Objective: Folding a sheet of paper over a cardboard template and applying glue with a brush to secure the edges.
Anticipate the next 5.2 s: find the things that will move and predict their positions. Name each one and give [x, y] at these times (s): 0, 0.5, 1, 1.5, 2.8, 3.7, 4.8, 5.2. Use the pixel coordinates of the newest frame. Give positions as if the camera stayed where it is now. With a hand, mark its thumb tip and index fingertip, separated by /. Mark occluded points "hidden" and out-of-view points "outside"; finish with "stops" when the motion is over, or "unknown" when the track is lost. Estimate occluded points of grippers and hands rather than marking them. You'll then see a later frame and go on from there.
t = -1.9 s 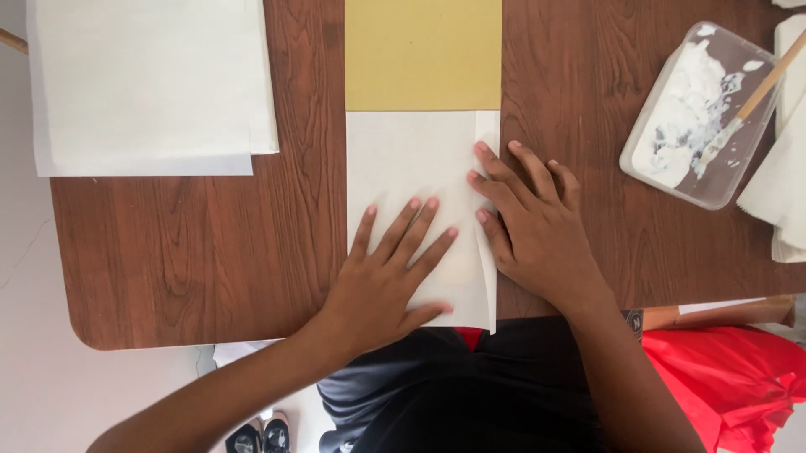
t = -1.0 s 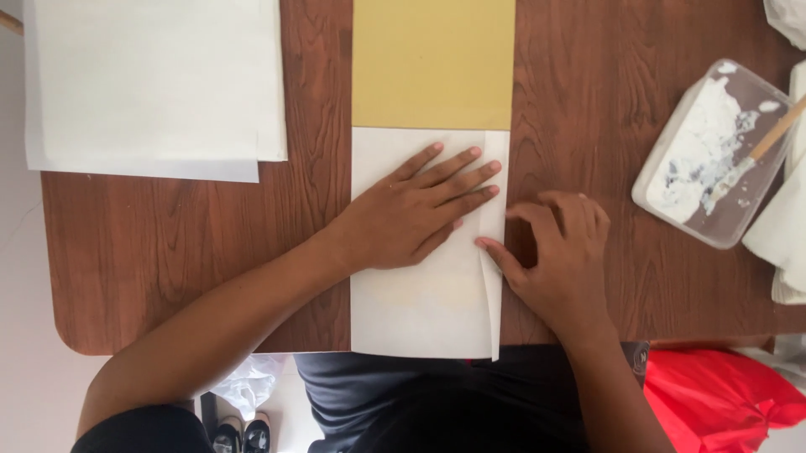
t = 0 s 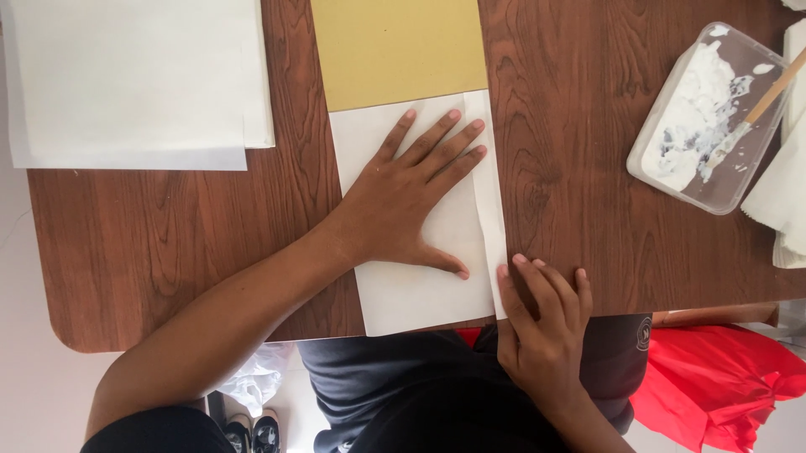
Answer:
left hand: [471, 286]/[487, 150] [468, 285]/[491, 155] [465, 285]/[489, 155] [477, 178]/[467, 147] [473, 183]/[463, 142] [478, 241]/[463, 138] [432, 176]/[462, 146] [435, 177]/[465, 147]
right hand: [513, 300]/[502, 269] [496, 301]/[481, 274] [490, 345]/[479, 314] [519, 339]/[503, 320] [506, 325]/[470, 272] [524, 306]/[490, 282] [506, 370]/[480, 321] [507, 269]/[479, 250]

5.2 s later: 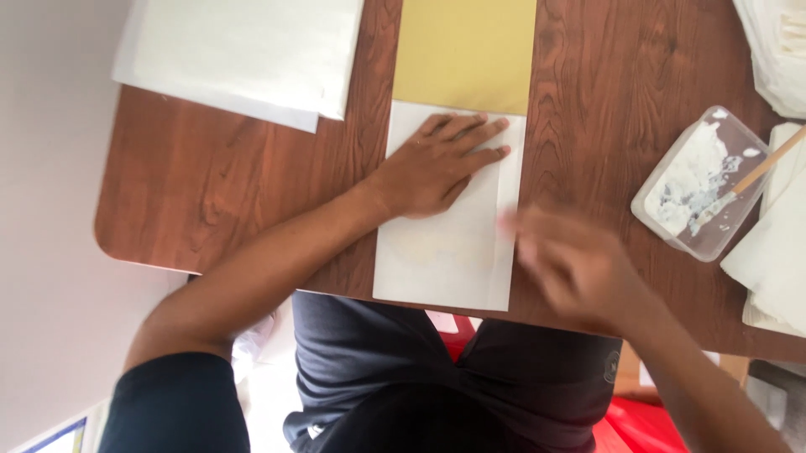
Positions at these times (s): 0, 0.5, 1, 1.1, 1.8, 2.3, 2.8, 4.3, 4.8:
left hand: [472, 173]/[503, 153] [453, 158]/[487, 139] [425, 181]/[431, 131] [422, 258]/[431, 177] [397, 405]/[405, 296] [394, 374]/[387, 275] [405, 215]/[413, 172] [483, 166]/[501, 121] [487, 140]/[505, 114]
right hand: [526, 249]/[505, 229] [495, 132]/[490, 104] [448, 169]/[442, 151] [451, 170]/[437, 147] [448, 171]/[435, 151] [447, 167]/[432, 152] [451, 169]/[436, 142] [513, 144]/[533, 118] [522, 138]/[532, 109]

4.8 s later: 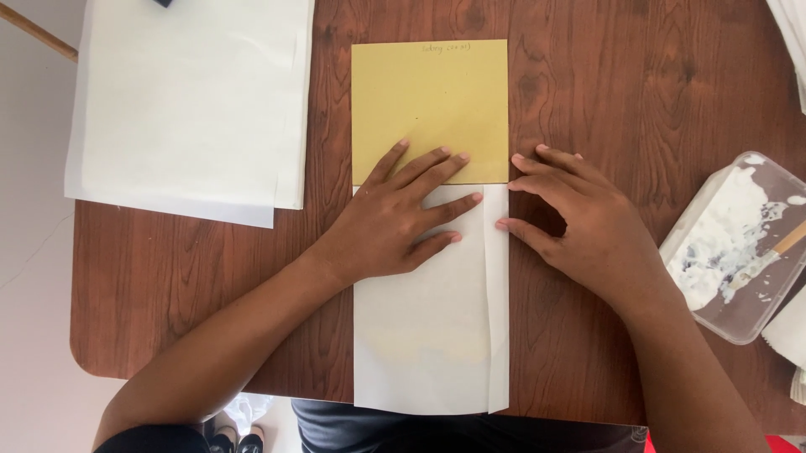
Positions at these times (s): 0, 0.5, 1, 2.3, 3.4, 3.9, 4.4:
left hand: [461, 232]/[480, 199] [464, 234]/[479, 184] [462, 237]/[483, 201] [474, 259]/[483, 210] [470, 256]/[478, 211] [473, 262]/[483, 199] [472, 253]/[473, 209]
right hand: [503, 225]/[513, 189] [489, 233]/[511, 185] [506, 228]/[496, 208] [484, 421]/[472, 357] [420, 440]/[378, 347] outside/[401, 433] [507, 383]/[519, 350]

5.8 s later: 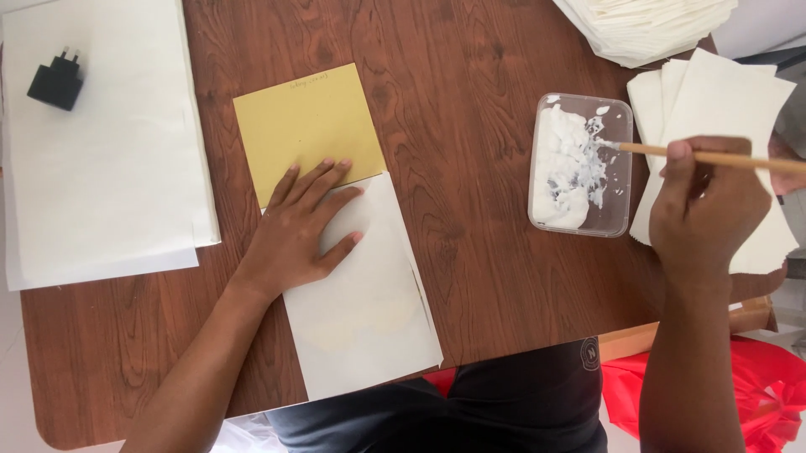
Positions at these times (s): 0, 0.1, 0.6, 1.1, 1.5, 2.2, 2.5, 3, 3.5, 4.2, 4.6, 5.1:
wooden-handled glue brush: [718, 157] [708, 185] [703, 235] [703, 227] [662, 249] [338, 304] [336, 300] [347, 297] [340, 304] [333, 325] [352, 346] [602, 276]
left hand: [358, 230]/[359, 191] [359, 230]/[359, 192] [358, 230]/[359, 191] [359, 231]/[362, 194] [355, 235]/[351, 195] [352, 239]/[346, 199] [352, 239]/[345, 200] [352, 238]/[346, 196] [356, 240]/[353, 190] [373, 260]/[355, 191] [374, 262]/[355, 192] [374, 271]/[353, 188]
right hand: [683, 140]/[686, 153] [685, 162]/[685, 174] [700, 212]/[676, 222] [741, 214]/[705, 224] [762, 254]/[722, 243] [396, 241]/[403, 236] [394, 240]/[399, 237] [400, 238]/[406, 235] [395, 245]/[402, 238] [388, 268]/[395, 258] [403, 276]/[411, 269] [636, 279]/[659, 289]

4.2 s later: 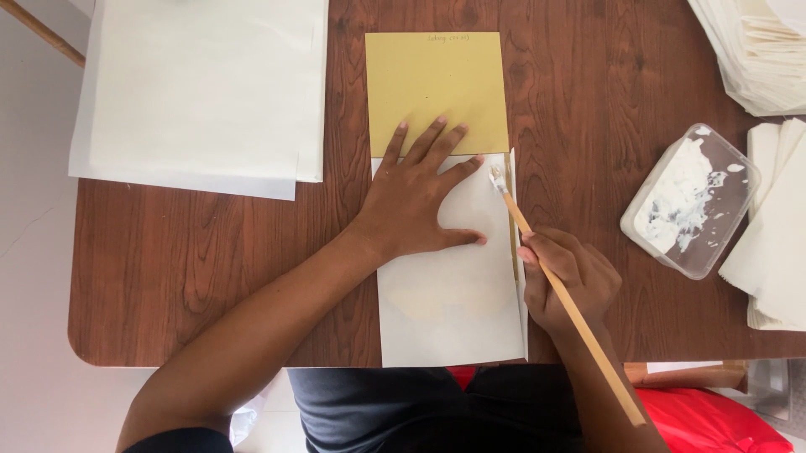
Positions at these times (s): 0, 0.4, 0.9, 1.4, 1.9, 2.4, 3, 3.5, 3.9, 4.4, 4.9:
wooden-handled glue brush: [563, 294] [599, 320] [747, 308] [787, 298] [796, 278] [778, 281] [593, 338] [581, 351] [543, 333] [541, 339] [536, 325]
left hand: [484, 239]/[480, 164] [484, 242]/[481, 165] [482, 251]/[481, 160] [486, 247]/[490, 158] [486, 248]/[492, 156] [483, 254]/[487, 158] [480, 261]/[484, 156] stops
right hand: [525, 251]/[529, 242] [547, 262]/[547, 257] [746, 318]/[765, 333] [782, 271]/[763, 271] outside/[785, 271] outside/[802, 299] [562, 297]/[566, 290] [551, 316]/[555, 306] [521, 280]/[522, 276] [515, 285]/[519, 278] [514, 274]/[516, 269]

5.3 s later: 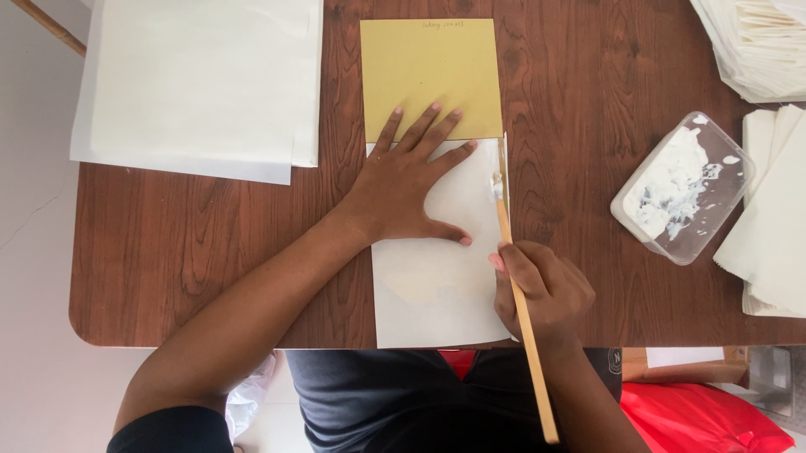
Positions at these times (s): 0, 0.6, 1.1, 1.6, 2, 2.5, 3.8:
wooden-handled glue brush: [523, 308] [558, 338] [544, 322] [566, 338] [598, 348] [609, 347] [793, 254]
right hand: [502, 257]/[504, 255] [528, 294]/[531, 288] [517, 274]/[517, 267] [526, 283]/[528, 281] [543, 290]/[542, 291] [565, 301]/[556, 301] outside/[790, 259]

